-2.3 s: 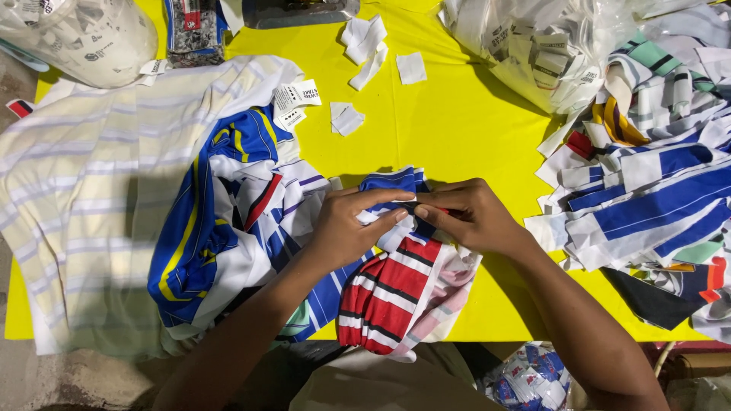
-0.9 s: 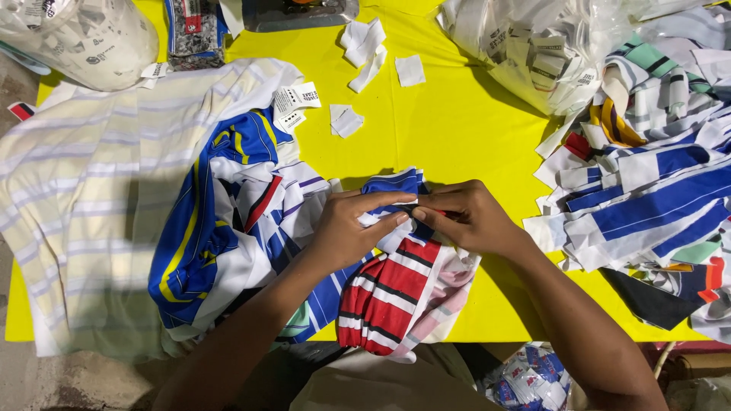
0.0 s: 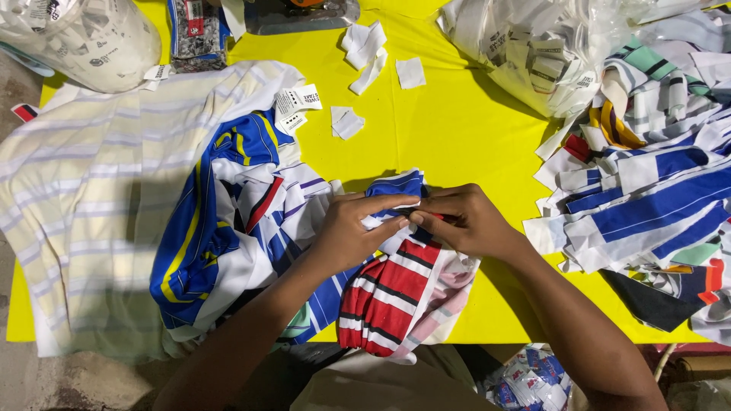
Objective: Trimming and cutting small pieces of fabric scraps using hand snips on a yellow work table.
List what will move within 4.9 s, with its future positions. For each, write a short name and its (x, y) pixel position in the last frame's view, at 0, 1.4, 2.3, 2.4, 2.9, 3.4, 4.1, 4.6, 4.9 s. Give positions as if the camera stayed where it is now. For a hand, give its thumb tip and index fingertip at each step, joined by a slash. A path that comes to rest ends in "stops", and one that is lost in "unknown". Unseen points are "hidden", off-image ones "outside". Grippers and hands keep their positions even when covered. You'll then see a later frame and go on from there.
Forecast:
red and green thread snips: (437, 216) (453, 188) (519, 204) (508, 189) (477, 177) (473, 176) (456, 181) (452, 187) (458, 203)
blue and white striped fabric piece: (399, 195) (413, 214) (435, 224) (435, 222) (424, 204) (428, 209) (421, 203) (415, 204) (412, 205)
left hand: (405, 219)/(419, 195) (402, 220)/(417, 214) (399, 239)/(404, 213) (406, 231)/(411, 213) (381, 186)/(413, 183) (393, 210)/(413, 214) (402, 205)/(411, 198) (403, 219)/(414, 210) (394, 216)/(410, 217)
right hand: (416, 214)/(395, 206) (428, 189)/(408, 188) (476, 218)/(463, 205) (469, 204)/(463, 199) (449, 191)/(447, 201) (451, 183)/(446, 196) (454, 187)/(431, 165) (445, 194)/(438, 188) (443, 209)/(426, 202)

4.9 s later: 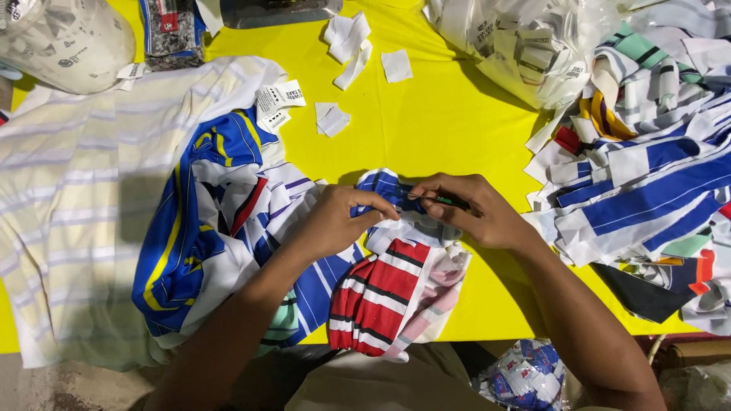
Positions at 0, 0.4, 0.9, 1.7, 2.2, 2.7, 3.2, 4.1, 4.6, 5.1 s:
red and green thread snips: (445, 199) (437, 202) (430, 201) (429, 197) (427, 198) (427, 200) stops
blue and white striped fabric piece: (400, 202) (395, 197) (390, 194) (384, 192) (384, 194) stops
left hand: (382, 213)/(398, 214) (390, 209)/(397, 200) (388, 203)/(396, 189) (390, 202)/(396, 186) (393, 205)/(400, 189) stops

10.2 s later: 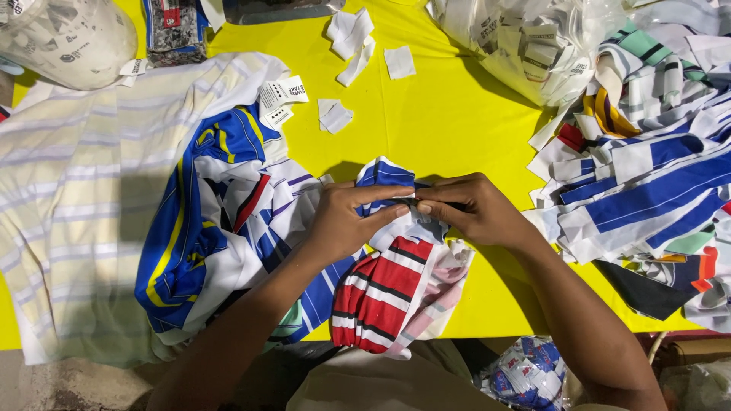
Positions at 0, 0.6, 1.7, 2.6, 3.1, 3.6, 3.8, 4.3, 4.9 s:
left hand: (405, 209)/(412, 190) (406, 211)/(413, 191) (399, 207)/(411, 173) (390, 204)/(390, 186) (387, 203)/(391, 191) (392, 209)/(396, 192) (394, 211)/(398, 194) stops

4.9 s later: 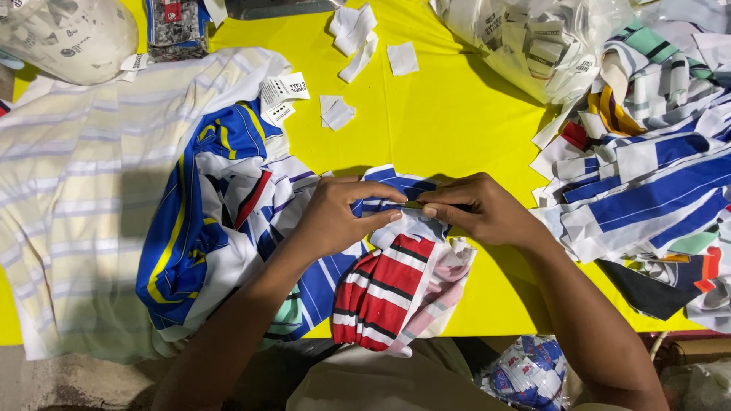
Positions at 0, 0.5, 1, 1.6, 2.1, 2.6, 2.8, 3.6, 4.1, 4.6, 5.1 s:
red and green thread snips: (431, 205) (432, 204) (431, 205) (429, 207) (429, 207) (440, 205) (443, 198) (440, 198) (449, 177) (446, 174) (448, 169)
blue and white striped fabric piece: (397, 196) (398, 196) (398, 196) (399, 198) (399, 197) (396, 196) (396, 195) (401, 214) (406, 205) stops
left hand: (398, 210)/(405, 193) (398, 211)/(405, 196) (398, 213)/(405, 196) (402, 216)/(409, 199) (403, 217)/(410, 200) (398, 205)/(409, 186) (385, 194)/(402, 170) (396, 220)/(399, 196) (399, 209)/(383, 198) (400, 214)/(411, 206) (394, 203)/(405, 199)
right hand: (427, 206)/(407, 199) (430, 205)/(409, 198) (429, 207)/(409, 198) (426, 210)/(406, 202) (425, 212)/(404, 205) (439, 211)/(416, 204) (446, 204)/(421, 198) (413, 223)/(414, 220) (428, 193)/(435, 201) (429, 188)/(429, 193) (434, 177)/(421, 157)

